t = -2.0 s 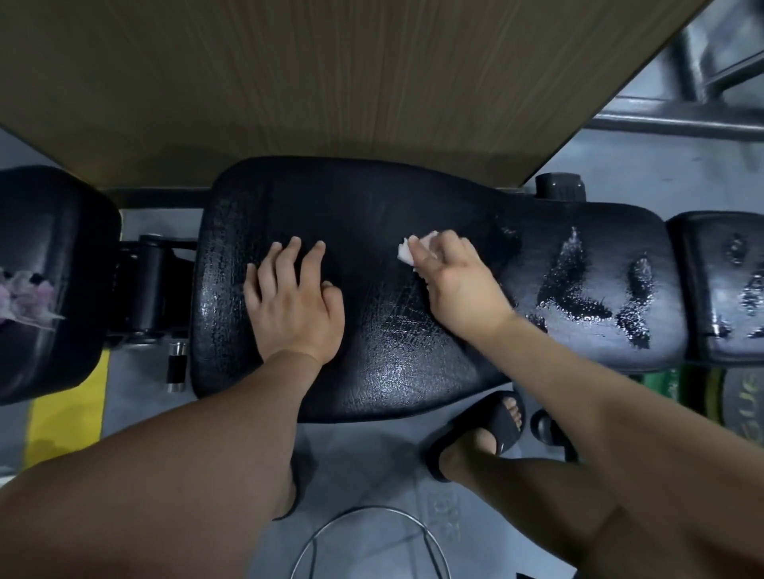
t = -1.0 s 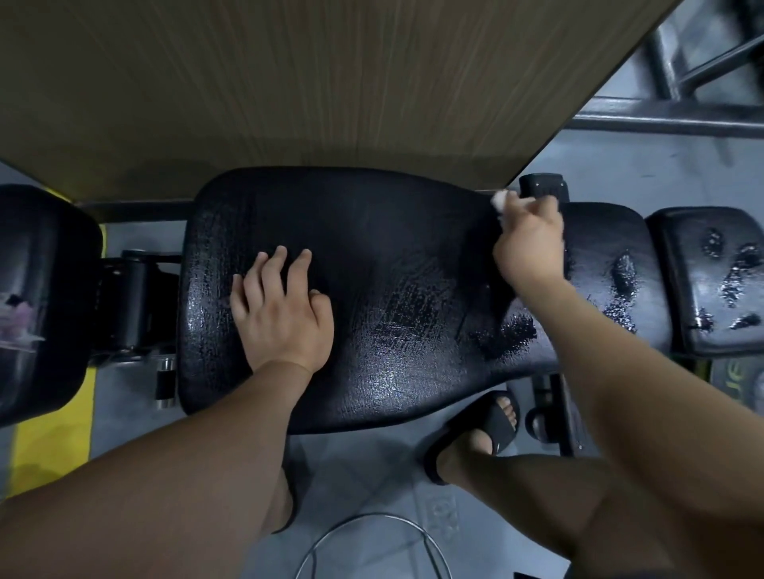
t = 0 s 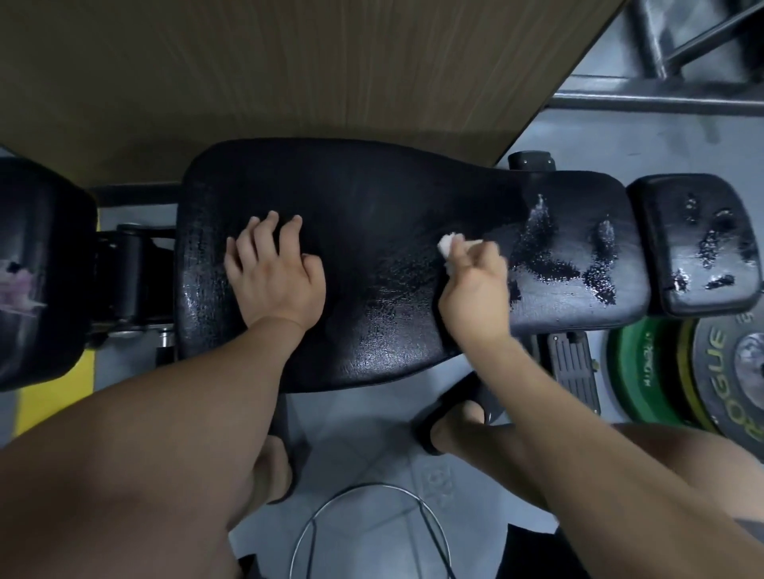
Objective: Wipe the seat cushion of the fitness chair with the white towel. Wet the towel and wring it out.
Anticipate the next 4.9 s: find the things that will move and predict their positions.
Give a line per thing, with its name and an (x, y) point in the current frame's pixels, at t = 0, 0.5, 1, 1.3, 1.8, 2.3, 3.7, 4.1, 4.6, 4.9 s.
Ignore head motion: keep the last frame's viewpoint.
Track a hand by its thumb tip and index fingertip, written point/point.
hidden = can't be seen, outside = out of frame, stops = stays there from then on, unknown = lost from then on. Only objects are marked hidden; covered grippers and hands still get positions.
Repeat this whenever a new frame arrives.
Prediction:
small white towel: (451, 245) (447, 290) (429, 320) (520, 290) (536, 279) (474, 267) hidden hidden outside outside
left hand: (300, 257)/(290, 222) (315, 252)/(293, 224) (408, 346)/(371, 286) stops
right hand: (463, 276)/(460, 240) (462, 323)/(455, 281) (446, 357)/(435, 315) (536, 326)/(537, 284) (552, 313)/(550, 274) (487, 301)/(483, 259) unknown

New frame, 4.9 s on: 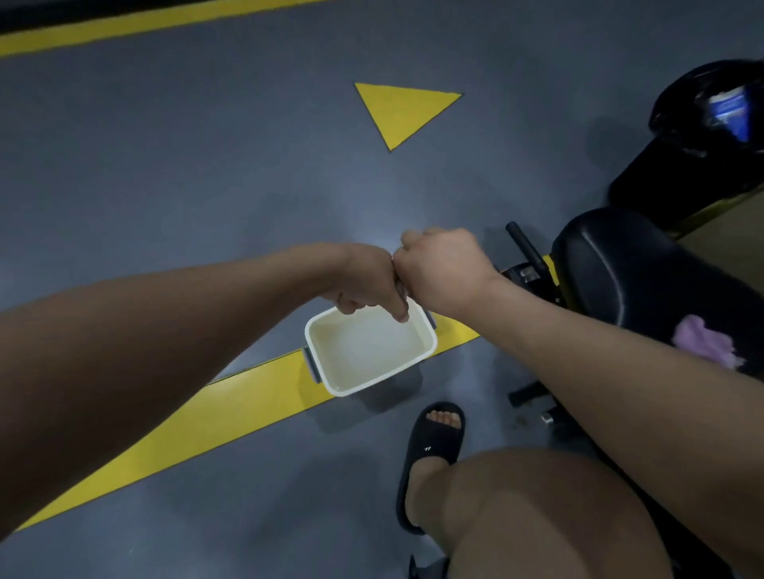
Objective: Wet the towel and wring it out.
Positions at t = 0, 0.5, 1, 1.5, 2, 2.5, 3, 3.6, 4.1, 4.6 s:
small white towel: (394, 279) (385, 280) (379, 282) (376, 279) (371, 285) (366, 290) (361, 295) (370, 274) outside outside
left hand: (402, 321)/(391, 301) (365, 289)/(365, 291) (372, 291)/(363, 288) (373, 310)/(363, 294) (351, 290)/(355, 291) (354, 296)/(353, 297) (348, 285)/(344, 287) (355, 281)/(342, 283) outside outside
right hand: (409, 272)/(412, 277) (391, 294)/(394, 301) (389, 288)/(390, 294) (383, 278)/(381, 278) (382, 289)/(383, 294) (373, 316)/(383, 306) (354, 318)/(367, 308) (404, 294)/(396, 281) outside unknown

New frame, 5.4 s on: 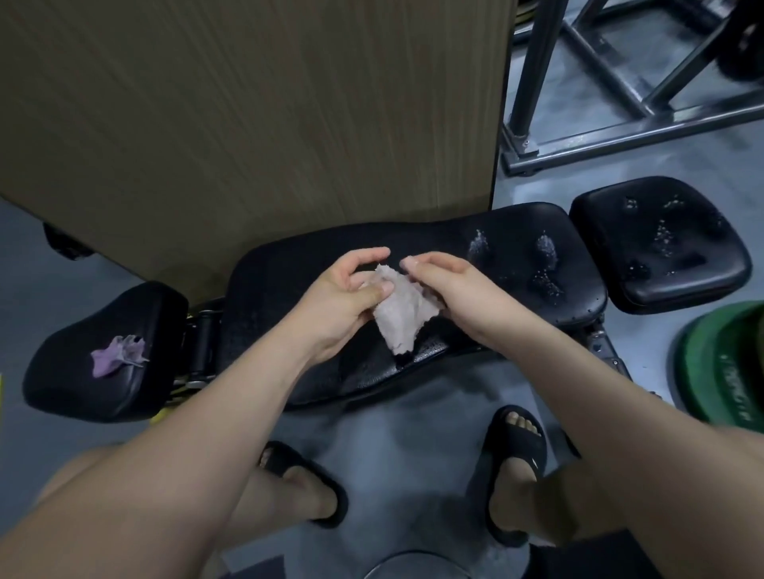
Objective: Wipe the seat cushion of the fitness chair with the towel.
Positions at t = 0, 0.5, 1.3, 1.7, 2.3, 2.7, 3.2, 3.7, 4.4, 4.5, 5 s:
small white towel: (402, 309) (387, 343) (399, 349) (389, 353) (340, 347) (292, 361) (268, 365) (312, 359) (457, 302) (440, 327) (488, 294)
left hand: (388, 287)/(388, 256) (367, 326)/(371, 324) (312, 377)/(309, 342) (312, 377)/(308, 339) (276, 380)/(262, 339) (262, 386)/(249, 339) (247, 392)/(234, 352) (257, 377)/(247, 345) (372, 318)/(373, 294) (389, 310)/(389, 285) (390, 300)/(374, 270)
right hand: (404, 265)/(399, 271) (393, 318)/(399, 313) (404, 366)/(391, 338) (396, 371)/(384, 341) (330, 367)/(329, 335) (292, 382)/(281, 355) (269, 389)/(256, 368) (313, 377)/(303, 355) (442, 320)/(443, 287) (440, 352)/(429, 318) (479, 308)/(476, 282)

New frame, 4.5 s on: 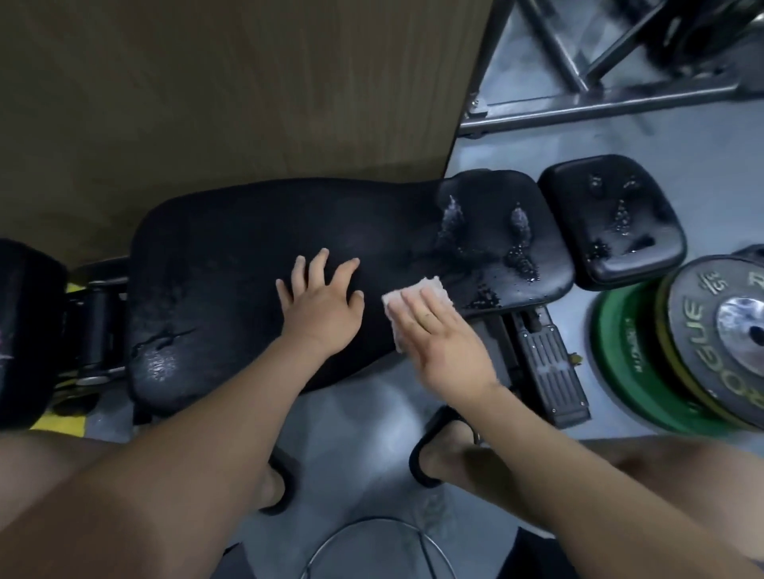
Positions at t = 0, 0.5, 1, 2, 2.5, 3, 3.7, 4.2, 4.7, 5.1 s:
small white towel: (414, 307) (466, 271) (431, 238) (430, 190) (430, 229) (412, 284) (413, 250) (388, 265) (358, 311) (330, 324)
left hand: (358, 287)/(355, 257) (356, 276)/(336, 239) (354, 276)/(333, 239) (350, 276)/(331, 240) (340, 276)/(331, 241) (340, 274)/(331, 240) (340, 274)/(327, 239) (339, 274)/(324, 240) (293, 286)/(289, 250) (261, 306)/(254, 274)
right hand: (414, 334)/(402, 296) (458, 287)/(452, 257) (427, 257)/(420, 231) (420, 202)/(419, 180) (427, 247)/(417, 218) (408, 305)/(398, 275) (408, 267)/(403, 240) (394, 282)/(375, 259) (366, 333)/(343, 305) (337, 352)/(314, 320)

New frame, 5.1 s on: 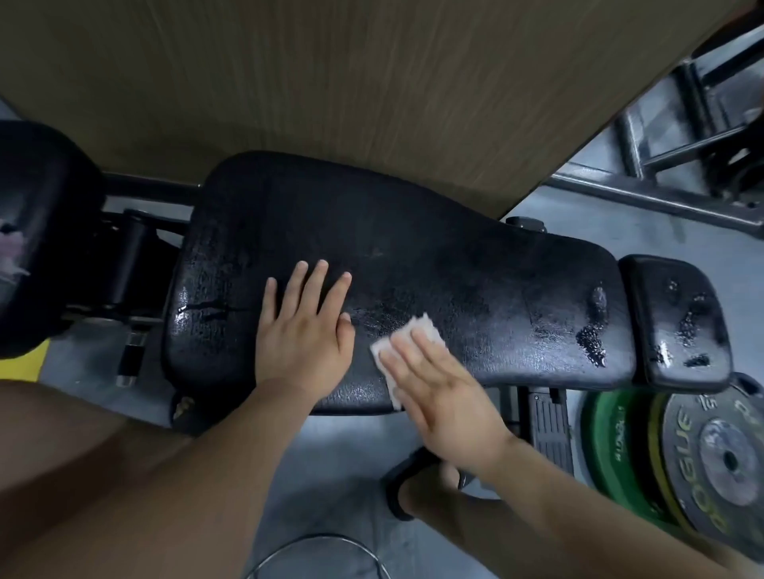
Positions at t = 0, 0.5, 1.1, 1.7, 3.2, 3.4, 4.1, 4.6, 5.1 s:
small white towel: (406, 352) (383, 339) (413, 361) (526, 305) (500, 223) (517, 231) (514, 226) (531, 230) (539, 239)
left hand: (340, 310)/(339, 271) (329, 314)/(325, 289) (326, 310)/(324, 296) (460, 279)/(461, 247) (461, 275)/(455, 236) stops
right hand: (406, 385)/(390, 343) (386, 370)/(368, 333) (415, 391)/(398, 352) (516, 321)/(513, 295) (505, 213)/(501, 233) (527, 218)/(522, 233) (522, 217)/(516, 234) (543, 231)/(530, 225) (532, 257)/(531, 234)

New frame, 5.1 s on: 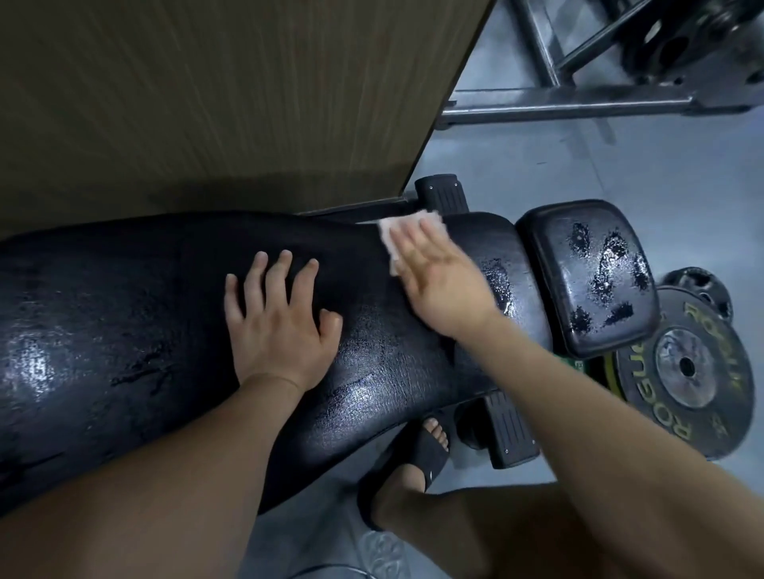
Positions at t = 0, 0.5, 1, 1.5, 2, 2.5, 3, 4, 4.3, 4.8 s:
small white towel: (409, 235) (435, 238) (488, 246) (499, 268) (488, 284) (410, 324) (381, 361) (429, 331) (378, 392) (459, 382)
left hand: (323, 310)/(305, 264) (324, 308)/(306, 263) (324, 306)/(306, 263) (323, 305)/(305, 261) (323, 304)/(306, 261) (321, 301)/(305, 260) (315, 296)/(305, 262) (312, 292)/(305, 264) (315, 295)/(308, 265) (391, 405)/(354, 334)
right hand: (404, 261)/(402, 229) (431, 257)/(426, 227) (475, 265)/(477, 235) (486, 285)/(495, 256) (465, 301)/(480, 272) (393, 352)/(398, 312) (367, 390)/(364, 349) (419, 355)/(415, 321) (361, 421)/(360, 378) (450, 406)/(452, 370)

